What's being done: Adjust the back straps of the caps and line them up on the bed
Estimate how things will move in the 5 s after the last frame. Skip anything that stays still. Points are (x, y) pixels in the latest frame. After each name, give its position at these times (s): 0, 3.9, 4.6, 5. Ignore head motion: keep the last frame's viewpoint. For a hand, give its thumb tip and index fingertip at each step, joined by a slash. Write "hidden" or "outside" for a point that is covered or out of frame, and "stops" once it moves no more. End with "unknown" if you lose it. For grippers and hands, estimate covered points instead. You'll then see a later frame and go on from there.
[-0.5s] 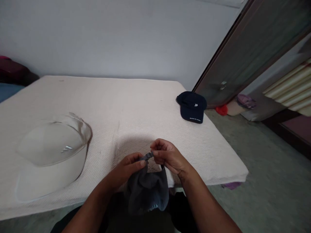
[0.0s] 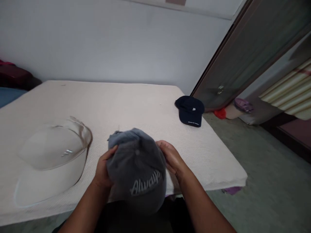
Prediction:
grey denim cap: (138, 170) (164, 111) stops
beige cap: (53, 159) hidden (99, 170) (126, 173)
right hand: (157, 144)/(155, 146) (167, 143)/(167, 142) (163, 144)/(162, 146) (152, 151)/(147, 150)

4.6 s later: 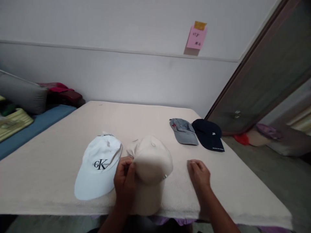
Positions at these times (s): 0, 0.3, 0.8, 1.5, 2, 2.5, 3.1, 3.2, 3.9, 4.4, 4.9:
beige cap: (150, 172) (166, 180) (167, 197) (169, 212) (172, 215) (171, 217) (175, 220) (175, 220) (174, 219) stops
left hand: (133, 164)/(133, 164) (150, 170)/(150, 172) (146, 168)/(146, 164) (162, 188)/(163, 182) (164, 178)/(163, 180) (167, 180)/(168, 182) (170, 181)/(172, 184) (170, 182)/(174, 185) (171, 181)/(171, 185) (169, 183)/(167, 187) (171, 185)/(167, 188)
right hand: (191, 161)/(189, 164) (185, 165)/(179, 164) (187, 195)/(182, 185) (187, 168)/(181, 169) (188, 169)/(184, 173) (179, 184)/(178, 191) (178, 182)/(177, 187) (178, 181)/(178, 185) (175, 182)/(176, 185) stops

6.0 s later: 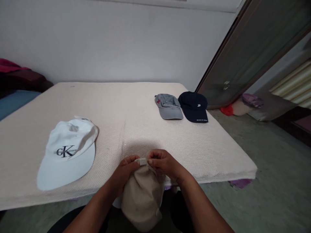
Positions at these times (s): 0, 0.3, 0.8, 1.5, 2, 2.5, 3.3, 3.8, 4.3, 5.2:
left hand: (143, 162)/(141, 164) (145, 166)/(144, 165) (145, 165)/(144, 166) (146, 165)/(146, 166) (145, 165)/(144, 167) (145, 165)/(149, 169) (147, 168)/(150, 164) (146, 166)/(150, 167) (138, 163)/(142, 162) (143, 165)/(146, 164)
right hand: (148, 161)/(150, 163) (149, 160)/(151, 161) (148, 162)/(150, 162) (148, 163)/(150, 163) (148, 165)/(146, 162) (147, 163)/(144, 158) (148, 162)/(145, 158) (146, 163)/(143, 158) (149, 158)/(148, 158) (148, 159)/(146, 155)

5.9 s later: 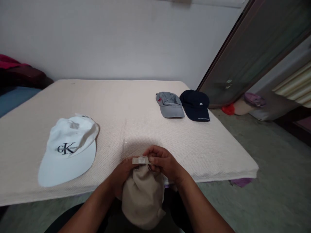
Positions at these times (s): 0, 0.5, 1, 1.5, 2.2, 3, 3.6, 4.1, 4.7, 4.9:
beige cap: (143, 195) (143, 196) (143, 192) (143, 193) (144, 194) (144, 195) (145, 196) (140, 181) (146, 175) (138, 156)
left hand: (146, 164)/(150, 166) (146, 167)/(150, 163) (142, 161)/(146, 162) (141, 162)/(144, 165) (145, 164)/(148, 164) (147, 165)/(148, 167) (147, 165)/(150, 165) (123, 145)/(128, 150) (131, 153)/(138, 155) (112, 140)/(118, 138)
right hand: (149, 159)/(145, 155) (148, 160)/(144, 156) (148, 156)/(144, 155) (149, 156)/(153, 162) (147, 158)/(152, 162) (147, 160)/(148, 162) (144, 161)/(144, 161) (149, 164)/(146, 163) (168, 137)/(166, 138) (163, 144)/(156, 145)

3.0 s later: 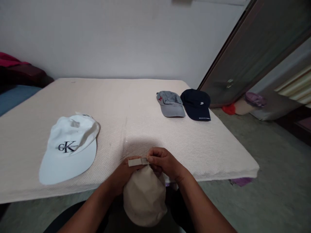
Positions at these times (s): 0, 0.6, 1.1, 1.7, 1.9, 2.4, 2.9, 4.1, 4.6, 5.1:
beige cap: (145, 194) (145, 195) (140, 179) (146, 174) (138, 155) (141, 145) (145, 116) (146, 103) stops
white CK logo cap: (69, 148) (69, 148) (69, 148) (69, 148) (69, 148) (69, 148) (69, 148) (70, 147) (82, 138) (146, 163)
left hand: (148, 164)/(149, 166) (148, 164)/(151, 164) (123, 144)/(129, 149) (132, 151)/(138, 153) (112, 138)/(119, 136) unknown
right hand: (148, 159)/(149, 161) (145, 160)/(144, 159) (150, 163)/(147, 161) (169, 136)/(167, 137) (163, 143)/(157, 144) (164, 143)/(161, 138) (156, 121)/(157, 120) (114, 147)/(113, 146) (122, 138)/(121, 139) (163, 143)/(158, 137)

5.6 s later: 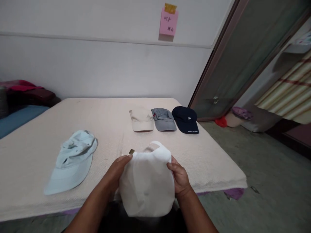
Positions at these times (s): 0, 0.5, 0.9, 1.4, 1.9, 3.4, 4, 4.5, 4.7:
white CK logo cap: (147, 181) (143, 197) (144, 202) (143, 203) (144, 205) (149, 205) (148, 204) (150, 202) (150, 197)
left hand: (132, 153)/(134, 159) (140, 164)/(141, 169) (138, 162)/(139, 168) (139, 163)/(139, 169) (144, 171)/(144, 176) (147, 178)/(147, 170) (147, 175)/(149, 176) (148, 169)/(148, 176) (139, 161)/(141, 164)
right hand: (167, 166)/(160, 152) (161, 165)/(156, 164) (156, 158)/(158, 166) (152, 163)/(155, 169) (150, 170)/(151, 173) (145, 173)/(144, 171) (148, 172)/(145, 169) (148, 171)/(145, 169) (152, 164)/(150, 163)

